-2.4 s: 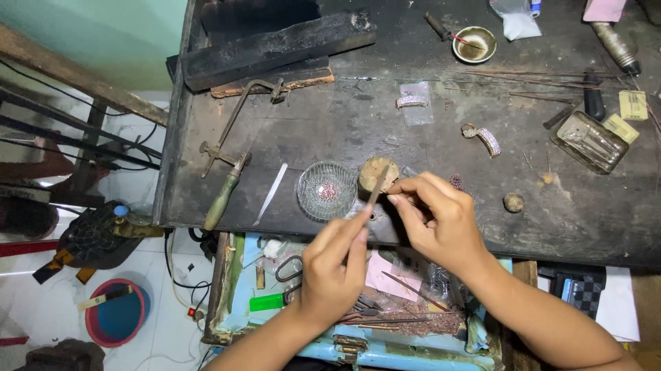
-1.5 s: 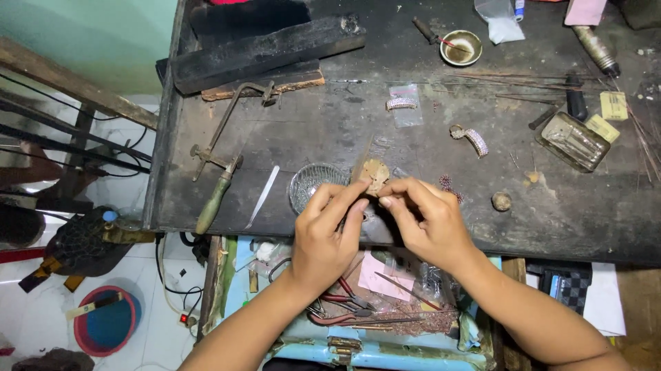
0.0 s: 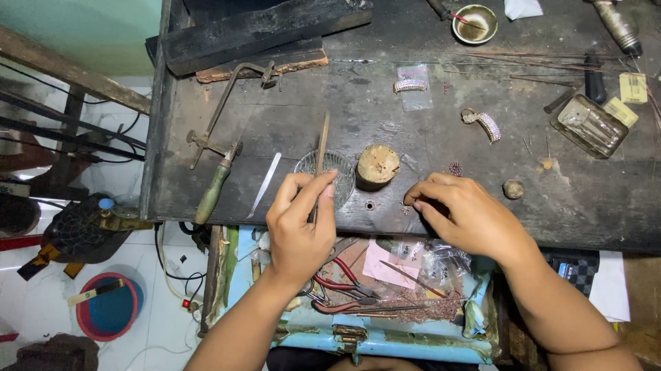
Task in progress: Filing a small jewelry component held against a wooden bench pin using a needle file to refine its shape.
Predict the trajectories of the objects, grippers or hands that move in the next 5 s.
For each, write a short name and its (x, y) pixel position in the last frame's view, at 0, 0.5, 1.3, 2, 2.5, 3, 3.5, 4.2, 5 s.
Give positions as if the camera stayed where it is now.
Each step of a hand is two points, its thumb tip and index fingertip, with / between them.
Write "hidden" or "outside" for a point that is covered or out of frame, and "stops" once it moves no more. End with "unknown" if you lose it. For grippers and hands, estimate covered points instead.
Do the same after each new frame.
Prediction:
metal needle file: (321, 160) (362, 185) (365, 184) (368, 205) (373, 194) (373, 196) (381, 180) (304, 160) (324, 173)
tiny metal jewelry component: (407, 207) (400, 206) (385, 209) (386, 185) (387, 183) (388, 185) (387, 184) (407, 191) hidden
left hand: (325, 187)/(338, 175) (376, 212)/(378, 205) (375, 212)/(382, 204) (354, 239)/(361, 212) (364, 215)/(373, 191) (362, 228)/(374, 208) (367, 216)/(380, 195) (315, 184)/(324, 174) (336, 199)/(344, 186)
right hand: (419, 205)/(410, 201) (414, 209)/(402, 204) (395, 211)/(390, 209) (396, 189)/(390, 182) (398, 186)/(391, 181) (397, 186)/(397, 185) (399, 185)/(399, 183) (419, 191)/(412, 186) (417, 201)/(409, 196)

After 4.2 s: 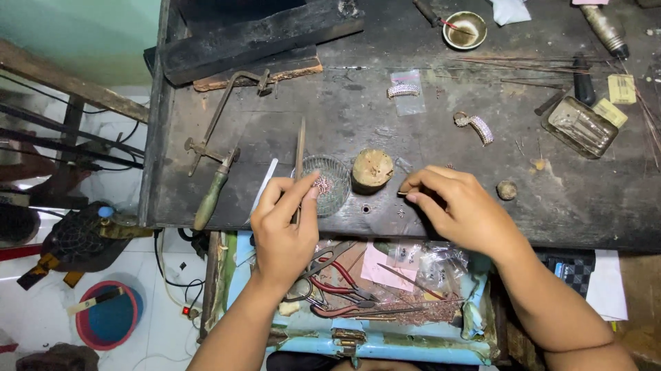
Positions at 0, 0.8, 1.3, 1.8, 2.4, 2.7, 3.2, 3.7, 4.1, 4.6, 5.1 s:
metal needle file: (299, 165) (319, 177) (357, 191) (356, 190) (358, 190) (342, 189) (360, 207) (368, 190) (364, 199) (369, 180) (362, 178)
tiny metal jewelry component: hidden (400, 203) (378, 220) (377, 218) (374, 217) (380, 192) (379, 187) (379, 186) (382, 188) (383, 185) (378, 207)
left hand: (311, 189)/(319, 179) (331, 202)/(339, 190) (369, 219)/(373, 215) (364, 215)/(373, 214) (364, 214)/(375, 213) (333, 212)/(343, 184) (345, 240)/(355, 212) (358, 214)/(368, 190) (354, 232)/(365, 207) (360, 211)/(371, 188) (368, 210)/(370, 199)
right hand: (413, 194)/(406, 189) (412, 204)/(404, 199) (390, 221)/(379, 219) (387, 218)/(384, 214) (387, 215)/(384, 214) (388, 191)/(381, 187) (389, 191)/(382, 185) (388, 189)/(381, 182) (393, 188)/(391, 184) (394, 186)/(395, 183) (387, 211)/(395, 206)

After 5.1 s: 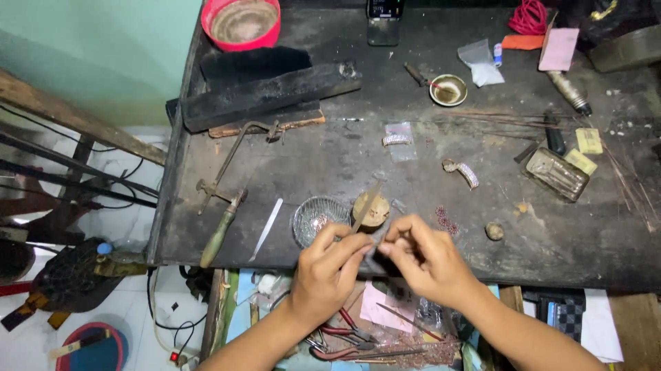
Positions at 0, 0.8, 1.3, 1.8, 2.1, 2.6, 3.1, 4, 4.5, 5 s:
metal needle file: (360, 218) (303, 196) (323, 213) (357, 230) (354, 231) (356, 241) (360, 242) (361, 231) (369, 225) (354, 216)
tiny metal jewelry component: hidden (400, 249) (400, 245) (379, 253) (375, 254) (375, 227) (375, 227) (379, 226) (378, 226) (376, 234)
left hand: (366, 248)/(368, 238) (307, 219)/(316, 207) (335, 238)/(342, 227) (369, 256)/(373, 253) (366, 254)/(369, 253) (341, 269)/(351, 244) (347, 273)/(355, 246) (350, 249)/(361, 228) (357, 258)/(367, 237) (358, 246)/(367, 229)
right hand: (384, 249)/(391, 245) (413, 251)/(408, 248) (412, 248)/(405, 243) (390, 253)/(381, 252) (385, 255)/(377, 253) (385, 232)/(380, 226) (385, 231)/(378, 224) (389, 227)/(392, 225) (391, 227)/(396, 228) (389, 233)/(391, 230)

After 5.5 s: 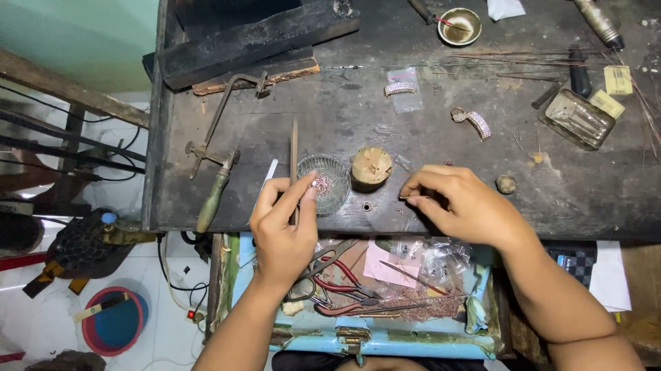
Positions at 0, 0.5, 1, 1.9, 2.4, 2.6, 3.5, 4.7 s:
metal needle file: (294, 165) (300, 167) (345, 197) (348, 186) (353, 202) (357, 206) (366, 195) (368, 188)
tiny metal jewelry component: hidden (403, 209) (389, 209) (371, 213) (377, 185) stops
left hand: (308, 189)/(315, 177) (311, 191)/(321, 179) (366, 223)/(366, 212) (364, 217)/(366, 207) (338, 231)/(347, 202) (341, 237)/(351, 210) (356, 222)/(365, 196) (358, 214)/(368, 189)
right hand: (412, 197)/(406, 192) (412, 208)/(406, 205) (398, 211)/(390, 208) (381, 212)/(377, 210) (384, 188)/(380, 183) (386, 187)/(380, 182) (388, 186)/(381, 180) (388, 186)/(386, 183)

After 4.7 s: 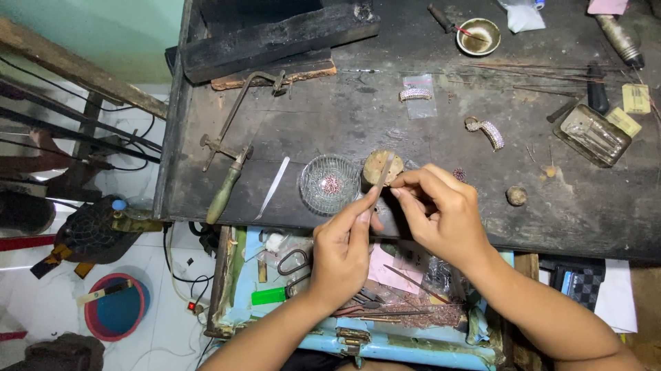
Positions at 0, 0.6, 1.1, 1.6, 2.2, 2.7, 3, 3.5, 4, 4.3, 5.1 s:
metal needle file: (378, 190) (378, 185) (366, 174) (314, 160) (322, 166) (362, 204) (368, 208) (373, 203) (368, 201) (375, 195) (370, 183)
tiny metal jewelry component: (389, 188) (391, 188) (385, 208) hidden hidden hidden hidden hidden hidden hidden hidden
tiny metal jewelry component: hidden hidden hidden (410, 206) (404, 207) (392, 189) stops
left hand: (367, 215)/(378, 191) (366, 217)/(379, 195) (370, 205)/(379, 200) (319, 185)/(332, 172) (328, 192)/(339, 175) (348, 233)/(355, 201) (351, 238)/(362, 213) (359, 234)/(369, 209) (355, 229)/(363, 201) (364, 225)/(373, 199) (363, 213)/(371, 188)
right hand: (398, 189)/(396, 186) (404, 191)/(404, 188) (397, 206)/(400, 197) (419, 205)/(412, 198) (413, 210)/(406, 204) (401, 191)/(396, 186) (393, 191)/(393, 186) (395, 190)/(391, 187) (397, 191)/(404, 191) (396, 191)/(407, 194) (396, 189)/(406, 187)

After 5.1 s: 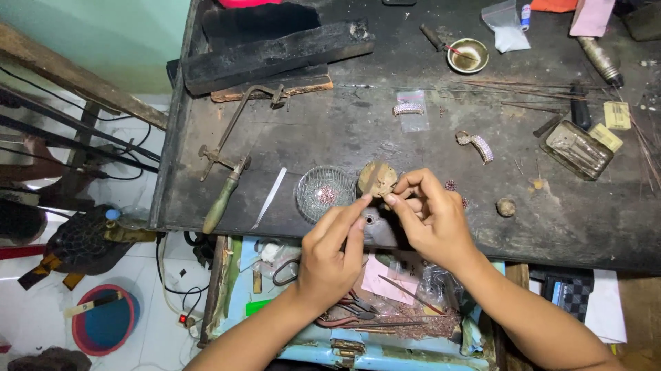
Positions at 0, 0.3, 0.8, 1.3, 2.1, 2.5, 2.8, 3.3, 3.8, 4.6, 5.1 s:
metal needle file: (366, 193) (375, 196) (371, 191) (327, 192) (310, 182) (323, 193) (359, 213) (359, 210) (349, 210) (366, 221) (370, 208)
tiny metal jewelry component: (383, 196) (386, 196) (384, 195) (379, 223) hidden hidden hidden hidden hidden hidden hidden
tiny metal jewelry component: hidden hidden hidden hidden (405, 228) (407, 219) (386, 232) (375, 241) (380, 213) (383, 198) (383, 198)
left hand: (358, 221)/(367, 197) (364, 230)/(367, 208) (366, 211)/(374, 193) (337, 210)/(346, 205) (320, 203)/(327, 188) (330, 213)/(340, 198) (374, 244)/(376, 231) (368, 244)/(373, 238) (336, 234)/(346, 206) (349, 249)/(360, 225) (361, 229)/(371, 207)
right hand: (390, 199)/(400, 197) (391, 197)/(402, 196) (396, 194)/(401, 190) (387, 222)/(382, 217) (415, 232)/(415, 229) (416, 218)/(412, 217) (398, 233)/(390, 227) (384, 246)/(379, 238) (387, 215)/(385, 208) (390, 202)/(386, 195) (393, 200)/(387, 194)

